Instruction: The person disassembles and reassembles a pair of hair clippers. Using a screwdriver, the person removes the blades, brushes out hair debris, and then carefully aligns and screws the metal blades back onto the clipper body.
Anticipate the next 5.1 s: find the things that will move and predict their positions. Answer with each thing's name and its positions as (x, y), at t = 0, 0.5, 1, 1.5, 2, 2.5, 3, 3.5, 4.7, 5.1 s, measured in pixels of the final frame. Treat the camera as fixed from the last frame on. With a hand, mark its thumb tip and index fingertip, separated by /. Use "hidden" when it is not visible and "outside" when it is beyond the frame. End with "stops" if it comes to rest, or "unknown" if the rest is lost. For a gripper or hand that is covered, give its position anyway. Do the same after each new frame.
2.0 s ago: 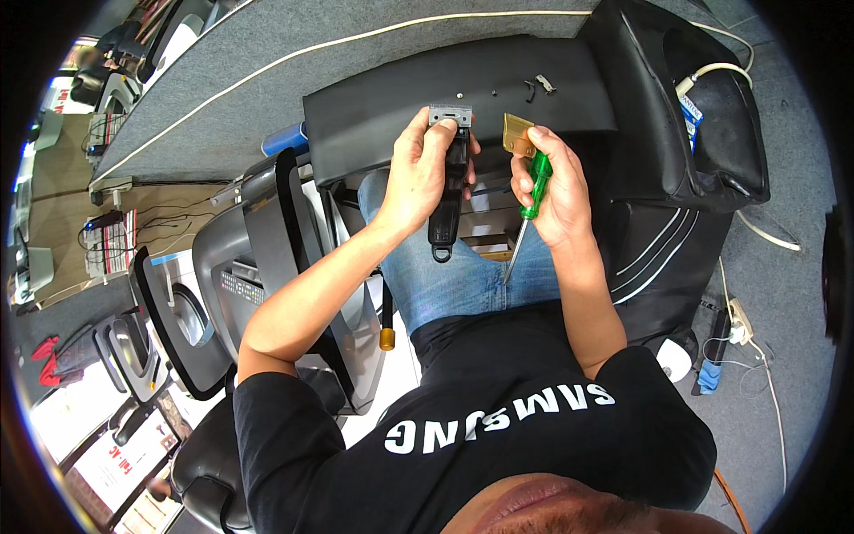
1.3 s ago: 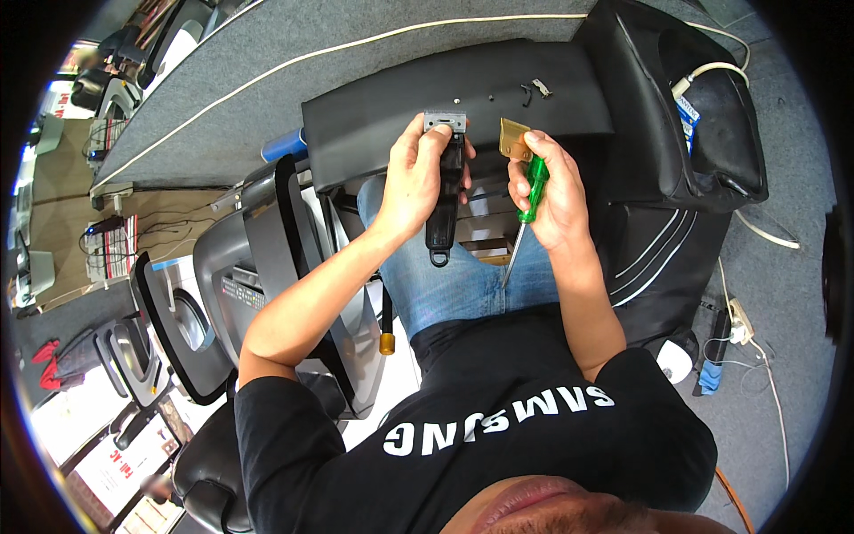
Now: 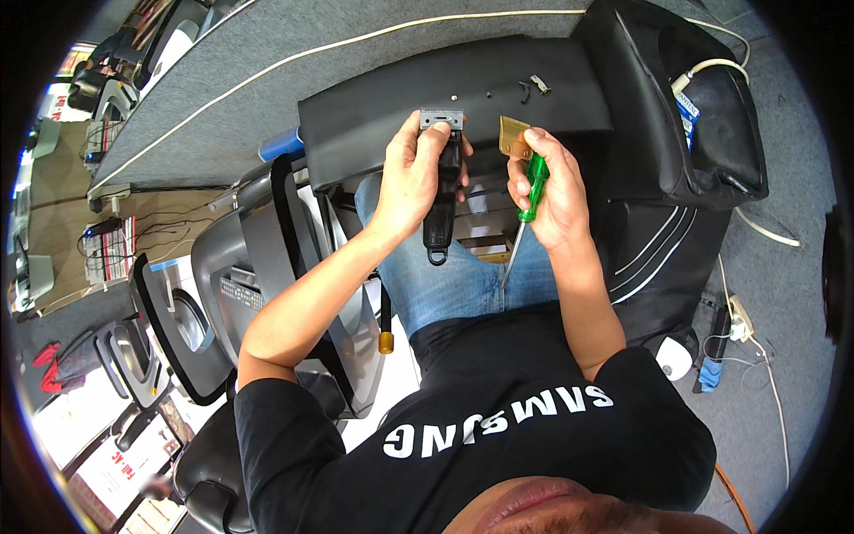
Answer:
gold clipper blade: (514, 135) (514, 136) (514, 137) (513, 137) (517, 138) (519, 140) (511, 140) (511, 136) (490, 105) (500, 103)
green-handled screwdriver: (531, 204) (531, 205) (531, 206) (531, 206) (534, 204) (534, 207) (530, 207) (529, 204) (520, 184) (517, 173)
right hand: (532, 135)/(521, 141) (533, 135)/(521, 140) (534, 136)/(521, 141) (531, 136)/(520, 143) (534, 134)/(525, 142) (538, 135)/(528, 142) (531, 133)/(522, 140) (531, 129)/(522, 135) (514, 106)/(504, 111) (520, 102)/(506, 107)

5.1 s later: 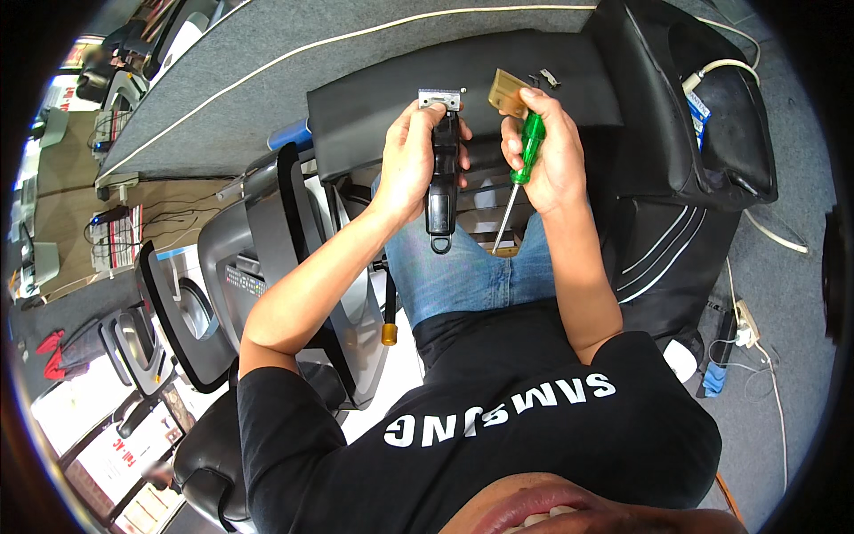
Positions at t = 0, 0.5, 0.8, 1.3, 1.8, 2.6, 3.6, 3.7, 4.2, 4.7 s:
black hair clipper body: (443, 178) (446, 179) (451, 185) (444, 144) (451, 154) (453, 156) (453, 156) (454, 156) (455, 161) (456, 162)
silver cutter blade: (440, 99) (449, 104) (458, 112) (467, 135) (473, 161) (476, 159) (475, 161) (475, 161) (477, 169) (479, 172)
green-handled screwdriver: (524, 164) (518, 169) (525, 135) (534, 151) (541, 173) stops
left hand: (435, 104)/(460, 109) (443, 110)/(463, 110) (453, 118)/(467, 117) (463, 149)/(466, 118) (476, 169)/(472, 121) (494, 179)/(475, 122) (494, 176)/(477, 124) (496, 176)/(477, 125) (497, 180)/(479, 128) (502, 183)/(477, 127)
right hand: (528, 93)/(514, 98) (516, 100)/(502, 104) (477, 121)/(481, 109) (481, 141)/(487, 125) (487, 162)/(495, 147) (489, 165)/(499, 152) (490, 165)/(501, 154) stops

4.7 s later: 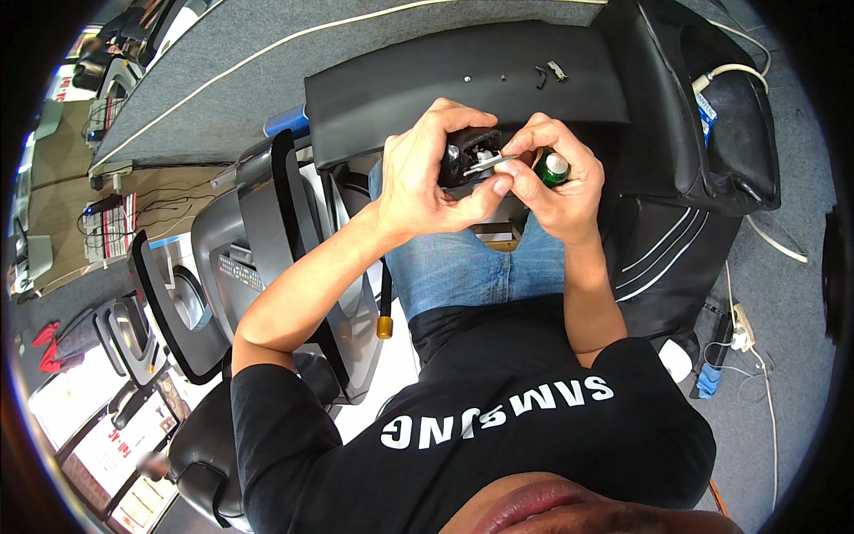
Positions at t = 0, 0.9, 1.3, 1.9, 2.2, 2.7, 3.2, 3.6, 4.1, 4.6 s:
black hair clipper body: (460, 155) (463, 159) (456, 187) (446, 173) (446, 172) (446, 173) (453, 177) (455, 189) (462, 184) (469, 136)
silver cutter blade: (484, 166) (486, 170) (468, 116) (441, 89) (441, 89) (444, 91) (458, 101) (475, 116) (481, 129) (489, 141)
gold clipper blade: hidden hidden hidden (519, 125) (501, 140) (507, 132) (524, 133) (538, 133) hidden hidden
green-handled screwdriver: (552, 168) (556, 169) (547, 150) (543, 176) (540, 180) (544, 184) (536, 178) (553, 149) (552, 158) (558, 165)
left hand: (508, 178)/(483, 118) (506, 179)/(489, 126) (467, 118)/(476, 109) (437, 90)/(465, 97) (435, 89)/(463, 95) (437, 93)/(467, 98) (456, 101)/(476, 104) (473, 119)/(481, 114) (466, 150)/(481, 120) (476, 147)/(484, 123)
right hand: (498, 164)/(510, 153) (502, 166)/(513, 156) (504, 130)/(505, 119) (516, 122)/(505, 101) (506, 129)/(497, 119) (516, 125)/(517, 124) (532, 111)/(515, 113) (497, 127)/(498, 117) (501, 134)/(503, 129) (504, 145)/(513, 138)

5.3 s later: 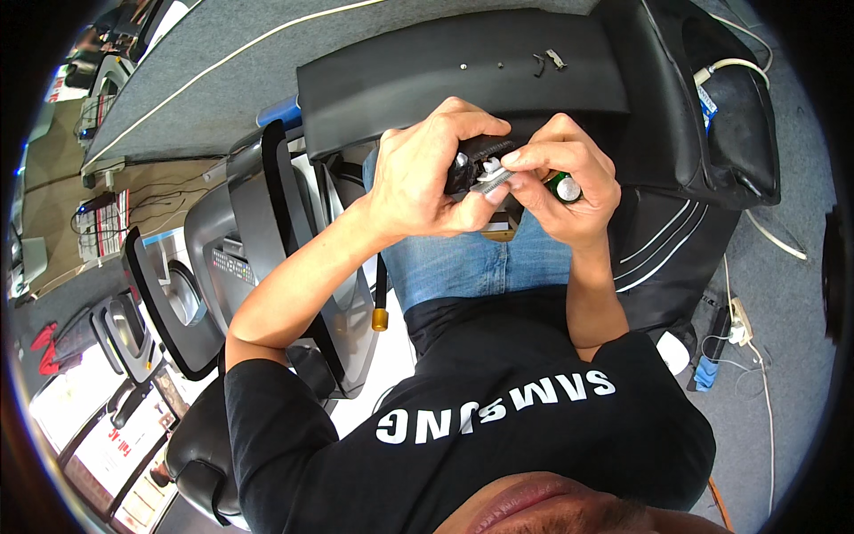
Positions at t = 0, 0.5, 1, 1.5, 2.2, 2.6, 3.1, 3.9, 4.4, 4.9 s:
black hair clipper body: (470, 160) (475, 161) (476, 166) (480, 173) (462, 147) (463, 191) (460, 189) stops
silver cutter blade: (492, 179) (502, 173) (508, 176) (506, 193) (487, 148) (476, 111) (470, 105) (473, 106) (485, 114) (481, 111)
green-handled screwdriver: (564, 188) (568, 181) (567, 180) (570, 188) (560, 167) (524, 183) (518, 183) (527, 184) stops
left hand: (505, 177)/(493, 123) (517, 178)/(498, 119) (513, 179)/(498, 125) (511, 189)/(502, 132) (501, 153)/(487, 112) (461, 107)/(487, 122) (462, 107)/(481, 119) (468, 108)/(479, 120) (449, 104)/(492, 134) (447, 103)/(493, 139)
right hand: (496, 176)/(512, 156) (503, 168)/(517, 152) (497, 173)/(521, 149) (499, 183)/(524, 162) (495, 150)/(513, 136) (493, 116)/(498, 122) (488, 112)/(490, 115) (496, 114)/(492, 116) (504, 114)/(500, 122) (502, 110)/(498, 119)

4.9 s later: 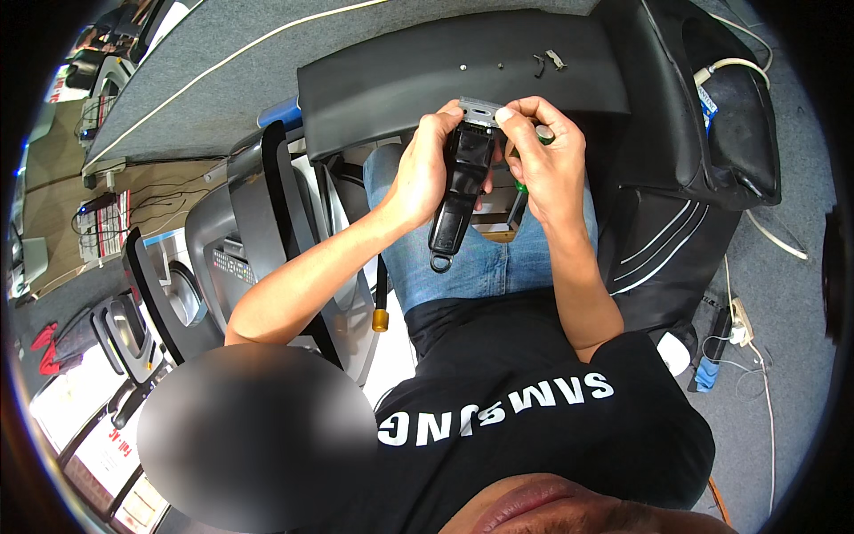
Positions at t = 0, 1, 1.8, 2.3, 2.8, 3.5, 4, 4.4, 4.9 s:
black hair clipper body: (460, 184) (461, 189) (447, 173) (446, 160) (448, 157) (448, 166) (445, 162) (444, 169) (446, 172)
silver cutter blade: (480, 112) (479, 111) (446, 92) (441, 77) (443, 77) (448, 85) (449, 89) hidden hidden
gold clipper blade: hidden hidden (530, 113) (554, 129) (537, 110) (517, 91) (502, 89) (458, 92) (458, 93)
green-handled screwdriver: (524, 184) (524, 183) (521, 156) (553, 187) (554, 187) (540, 170) (538, 164) (524, 168) (518, 166)
left hand: (447, 104)/(492, 140) (470, 112)/(486, 127) (440, 89)/(468, 100) (437, 77)/(463, 86) (432, 78)/(462, 83) (438, 88)/(466, 89) (411, 76)/(468, 101) (414, 72)/(472, 108) (421, 73)/(471, 112)
right hand: (502, 111)/(498, 119) (498, 113)/(495, 117) (537, 102)/(528, 99) (566, 118)/(555, 122) (555, 108)/(543, 118) (539, 90)/(519, 91) (526, 88)/(515, 101) (485, 88)/(480, 97) (480, 89)/(477, 93)

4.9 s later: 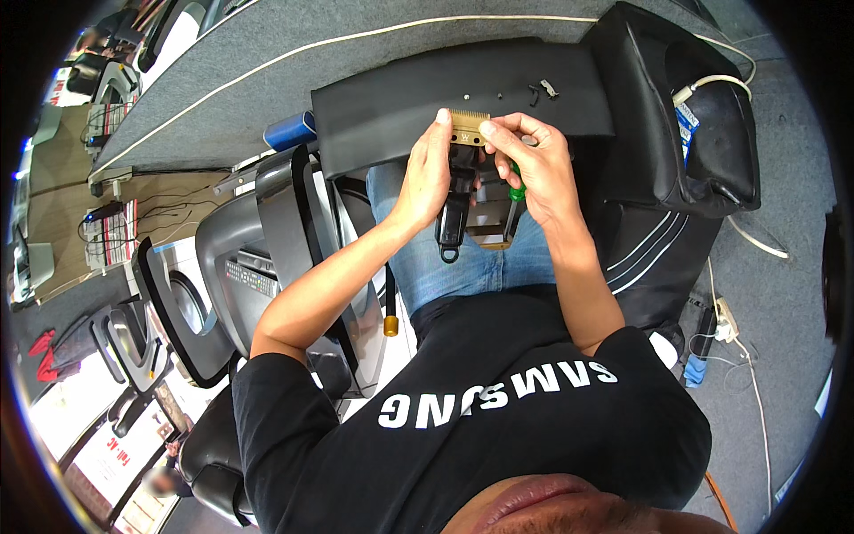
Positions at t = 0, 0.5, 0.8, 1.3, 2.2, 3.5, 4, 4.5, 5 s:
green-handled screwdriver: (516, 192) (517, 193) (515, 193) (514, 194) (507, 195) (493, 203) stops
left hand: (437, 111)/(476, 143) (455, 114)/(476, 139) (460, 117)/(476, 138) (460, 117)/(476, 138) (460, 118)/(473, 136) (456, 125)/(475, 135) (459, 125)/(469, 138) (458, 123)/(469, 139) (437, 111)/(471, 141)

